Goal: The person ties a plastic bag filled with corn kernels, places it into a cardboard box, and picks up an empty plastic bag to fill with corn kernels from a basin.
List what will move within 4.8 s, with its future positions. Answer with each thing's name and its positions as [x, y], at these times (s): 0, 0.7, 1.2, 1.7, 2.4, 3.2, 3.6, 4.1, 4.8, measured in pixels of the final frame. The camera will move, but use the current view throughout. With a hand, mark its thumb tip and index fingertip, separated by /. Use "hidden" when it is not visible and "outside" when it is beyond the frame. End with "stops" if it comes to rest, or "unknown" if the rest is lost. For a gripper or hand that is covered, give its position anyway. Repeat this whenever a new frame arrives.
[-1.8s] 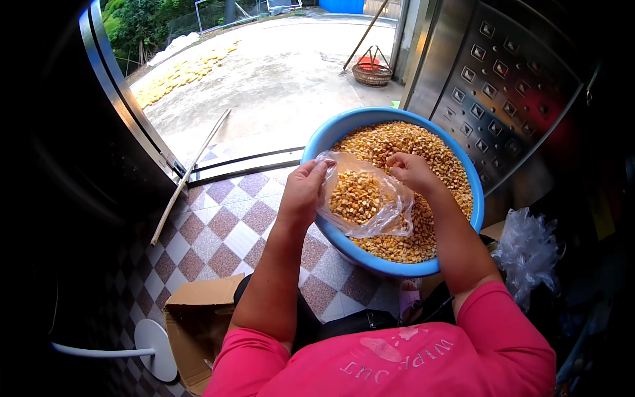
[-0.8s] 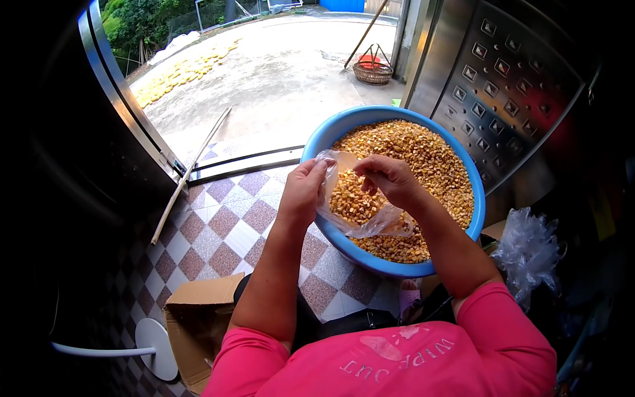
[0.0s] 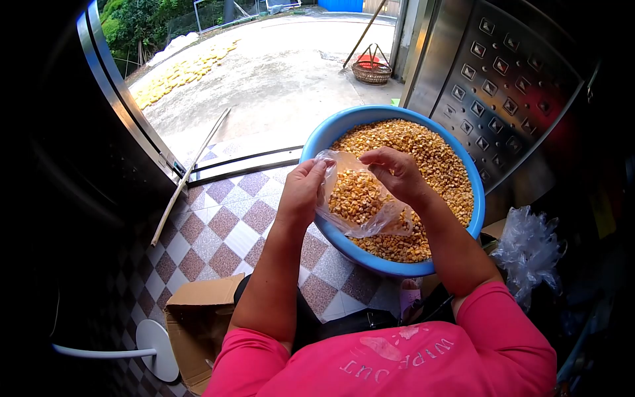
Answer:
clear plastic bag of corn kernels: [358, 197] [361, 197] [355, 199] [355, 198] [357, 196] [371, 168] [382, 187] [375, 191] [383, 192]
left hand: [322, 162]/[334, 164] [321, 163]/[333, 165] [323, 162]/[335, 163] [321, 163]/[333, 165] [316, 158]/[321, 160] [304, 132]/[306, 119] [321, 136]/[325, 124] [331, 140]/[339, 111] [333, 141]/[333, 121]
right hand: [371, 169]/[364, 161] [396, 179]/[390, 174] [365, 174]/[355, 168] [366, 178]/[354, 169] [399, 211]/[402, 190] [477, 102]/[473, 90] [476, 128]/[471, 119] [468, 124]/[462, 111] [468, 135]/[462, 121]

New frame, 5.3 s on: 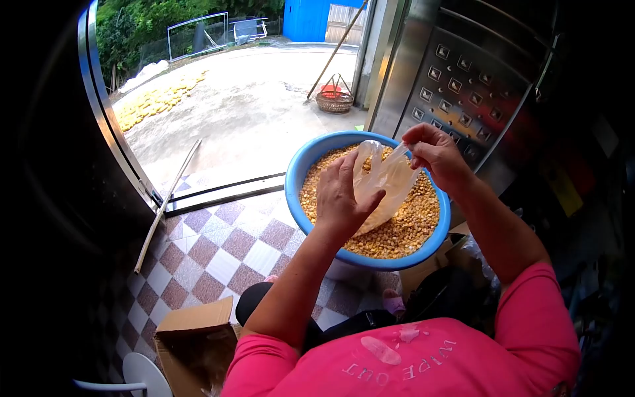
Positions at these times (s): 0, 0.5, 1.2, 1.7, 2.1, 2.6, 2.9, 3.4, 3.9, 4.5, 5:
clear plastic bag of corn kernels: [382, 191] [373, 199] [350, 174] [368, 177] [367, 181] [358, 182] [355, 185] [343, 195] [348, 193] [356, 195] [358, 194]
left hand: [379, 192]/[352, 152] [358, 160]/[355, 164] [314, 149]/[319, 140] [329, 183]/[332, 169] [339, 200]/[335, 184] [350, 209]/[342, 190] [366, 220]/[358, 199] [378, 227]/[370, 204] [367, 223]/[362, 198] stops
right hand: [413, 149]/[406, 139] [408, 142]/[403, 132] [407, 130]/[406, 121] [392, 214]/[396, 213] [380, 227]/[387, 226] [382, 218]/[385, 227] [354, 201]/[356, 209] [342, 198]/[333, 207] [348, 206]/[340, 197] [384, 227]/[380, 227] [375, 237]/[379, 233]

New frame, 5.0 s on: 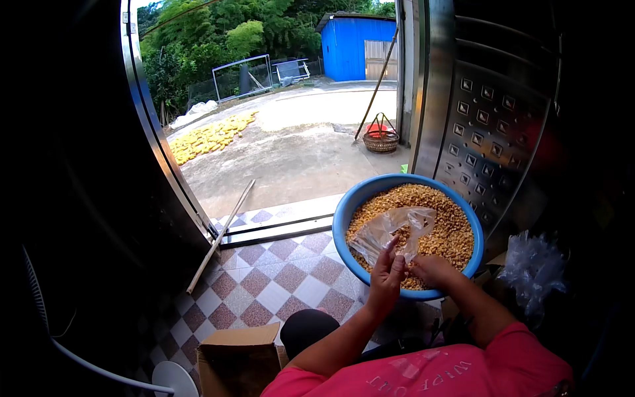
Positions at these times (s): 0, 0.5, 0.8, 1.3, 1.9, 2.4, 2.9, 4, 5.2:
left hand: [402, 257]/[398, 238] [409, 262]/[404, 242] [413, 265]/[409, 245] [415, 267]/[412, 246] [413, 266]/[410, 245] [401, 259]/[397, 238] [402, 259]/[397, 239] [412, 267]/[409, 246] [373, 244]/[374, 227]
right hand: [412, 271]/[416, 267] [404, 255]/[400, 261] [384, 253]/[382, 254] [377, 229]/[372, 227] [393, 231]/[388, 227] [404, 275]/[405, 267] [406, 272]/[408, 271] [378, 234]/[370, 229] [414, 271]/[413, 269]

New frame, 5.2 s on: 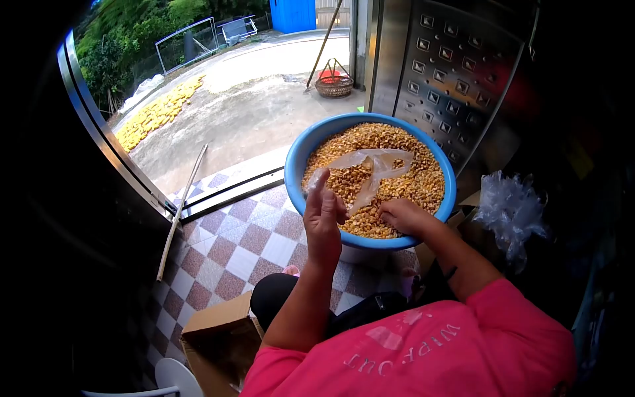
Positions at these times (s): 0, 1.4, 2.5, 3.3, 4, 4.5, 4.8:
clear plastic bag of corn kernels: [359, 179] [331, 186] [344, 177] [326, 186] [348, 177] [347, 160] [362, 176]
left hand: [329, 192]/[329, 172] [346, 198]/[343, 176] [353, 200]/[350, 178] [363, 203]/[354, 179] [331, 173]/[333, 164] [310, 133]/[310, 127] [332, 140]/[326, 119]
right hand: [382, 217]/[381, 215] [353, 158]/[344, 151] [390, 205]/[389, 205] [350, 168]/[345, 163] [385, 148]/[388, 140] [397, 100]/[402, 100] [413, 106]/[410, 103]

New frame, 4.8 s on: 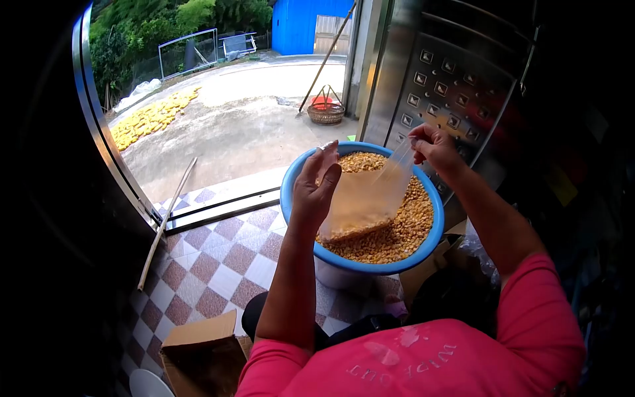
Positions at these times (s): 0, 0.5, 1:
clear plastic bag of corn kernels: [361, 201] [372, 225] [368, 219]
left hand: [337, 166]/[333, 145] [392, 203]/[386, 191] [372, 187]/[381, 194]
right hand: [411, 139]/[409, 136] [379, 185]/[374, 181] [396, 188]/[393, 185]

